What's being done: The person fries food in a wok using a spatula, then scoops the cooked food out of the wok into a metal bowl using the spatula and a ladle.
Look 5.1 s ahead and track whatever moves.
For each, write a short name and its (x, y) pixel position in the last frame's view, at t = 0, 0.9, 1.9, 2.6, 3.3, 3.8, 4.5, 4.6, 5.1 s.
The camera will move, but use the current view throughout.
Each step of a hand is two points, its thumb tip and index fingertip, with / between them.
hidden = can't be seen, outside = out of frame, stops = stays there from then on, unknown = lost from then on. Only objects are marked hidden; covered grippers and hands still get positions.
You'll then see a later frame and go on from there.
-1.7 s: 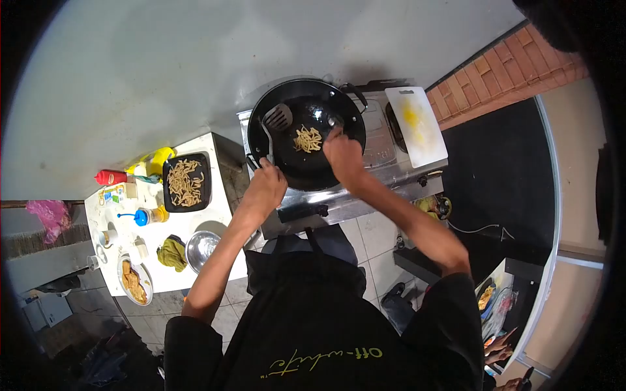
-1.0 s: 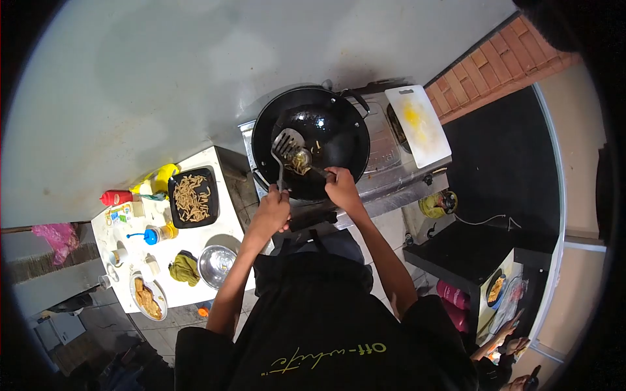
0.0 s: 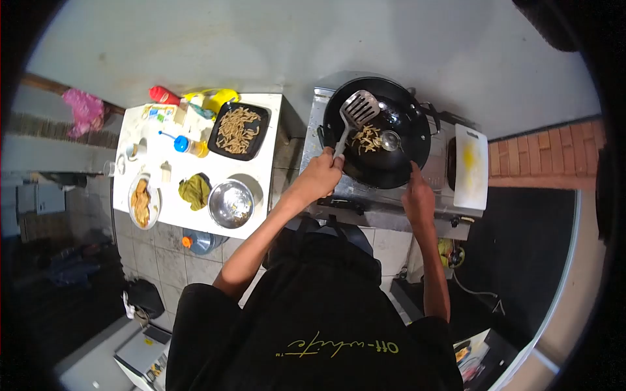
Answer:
slotted metal spatula: (355, 115) (353, 123) (407, 134) (422, 130) (421, 128) (376, 138) (388, 141) (396, 141) (396, 136)
small steel ladle: (393, 145) (386, 146) (389, 155) (394, 148) (222, 216) (219, 202) (355, 114) (358, 119) (376, 129)
small batch of fried food strips: (367, 139) (380, 143) (378, 143) (378, 143) (378, 143) (355, 129) (376, 128) (383, 128) (387, 130)
left hand: (341, 157)/(335, 157) (350, 174)/(353, 179) (408, 181)/(410, 192) (410, 189)/(407, 186) (226, 243)/(216, 233) (220, 226)/(213, 220) (332, 141)/(334, 124) (346, 140)/(345, 129) (361, 137)/(358, 135)
right hand: (411, 185)/(415, 162) (410, 167)/(408, 157) (411, 196)/(405, 191) (415, 163)/(407, 169) (438, 138)/(443, 142) (401, 144)/(403, 151) (407, 153)/(412, 157) (410, 153)/(413, 154) (416, 145)/(416, 143)

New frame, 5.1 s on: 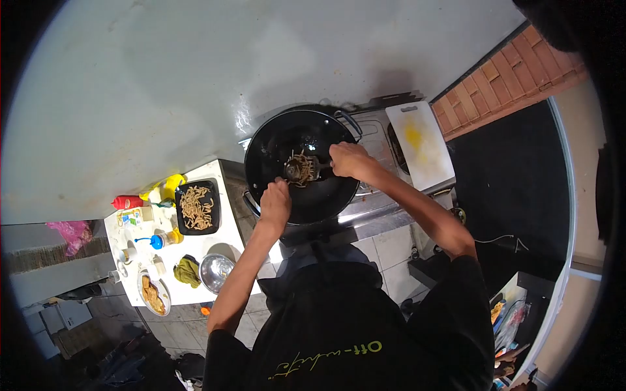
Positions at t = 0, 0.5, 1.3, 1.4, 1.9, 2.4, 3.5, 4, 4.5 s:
slotted metal spatula: (315, 167) (331, 161) (317, 174) (325, 174) (319, 175) (319, 175) (321, 165) (318, 170) (334, 160)
small steel ladle: (292, 172) (269, 181) (276, 173) (270, 179) (292, 175) (293, 168) (290, 166) (277, 164) (281, 172)
small batch of fried food strips: (302, 168) (325, 163) (307, 175) (317, 175) (310, 177) (307, 174) (312, 167) (302, 167) (330, 162)
left hand: (282, 187)/(279, 186) (262, 195)/(261, 196) (263, 197)/(263, 197) (261, 197)/(261, 197) (291, 183)/(289, 190) (273, 196)/(274, 183) (288, 184)/(284, 178) (269, 192)/(267, 186) (279, 192)/(273, 182)
right hand: (338, 166)/(339, 163) (357, 156)/(359, 152) (351, 173)/(348, 170) (358, 171)/(355, 168) (335, 169)/(334, 165) (352, 177)/(349, 177) (339, 162)/(335, 157) (347, 171)/(348, 171) (347, 156)/(343, 148)

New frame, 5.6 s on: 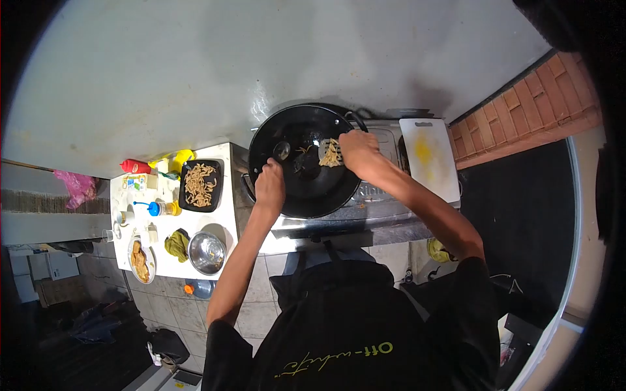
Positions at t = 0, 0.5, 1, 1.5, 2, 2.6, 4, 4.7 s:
slotted metal spatula: (335, 152) (322, 163) (347, 158) (320, 169) (318, 165) (333, 159) (319, 165) (333, 161)
small steel ladle: (281, 153) (296, 150) (277, 160) (293, 163) (280, 152) (284, 172) (288, 160) (276, 168)
small batch of fried food strips: (331, 152) (307, 160) (338, 160) (309, 171) (308, 168) (333, 166) (312, 170) (321, 165)
left hand: (275, 173)/(271, 165) (280, 162)/(278, 159) (262, 176)/(262, 175) (282, 173)/(279, 173) (258, 168)/(260, 167) (273, 183)/(273, 186) (276, 170)/(275, 172) (261, 176)/(261, 181)
right hand: (351, 153)/(349, 149) (341, 164)/(342, 161) (372, 153)/(370, 147) (339, 161)/(338, 152) (354, 169)/(352, 166) (350, 149)/(348, 140) (340, 161)/(342, 153) (360, 155)/(359, 152)

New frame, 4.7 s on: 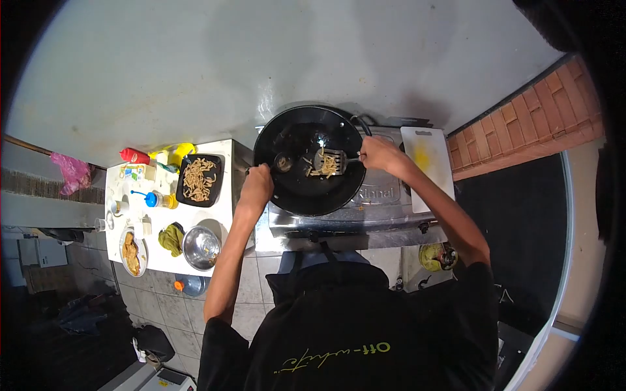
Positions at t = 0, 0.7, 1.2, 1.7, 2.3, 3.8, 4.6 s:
slotted metal spatula: (337, 161) (316, 167) (344, 158) (324, 166) (320, 163) (329, 181) (323, 165)
small steel ladle: (282, 164) (289, 157) (285, 157) (295, 163) (269, 146) (286, 175) (193, 248)
small batch of fried food strips: (326, 164) (298, 170) (333, 159) (313, 169) (308, 161) (323, 173) (318, 155)
left hand: (267, 170)/(266, 176) (271, 165)/(271, 171) (269, 167)/(268, 173) (279, 173)/(278, 174) (249, 164)/(252, 161) (272, 211)/(271, 201) (194, 269)/(202, 270)
right hand: (364, 157)/(363, 155) (343, 166)/(341, 163) (374, 153)/(374, 150) (346, 160)/(346, 153) (354, 168)/(351, 165) (348, 215)/(353, 213) (341, 202)/(348, 201)

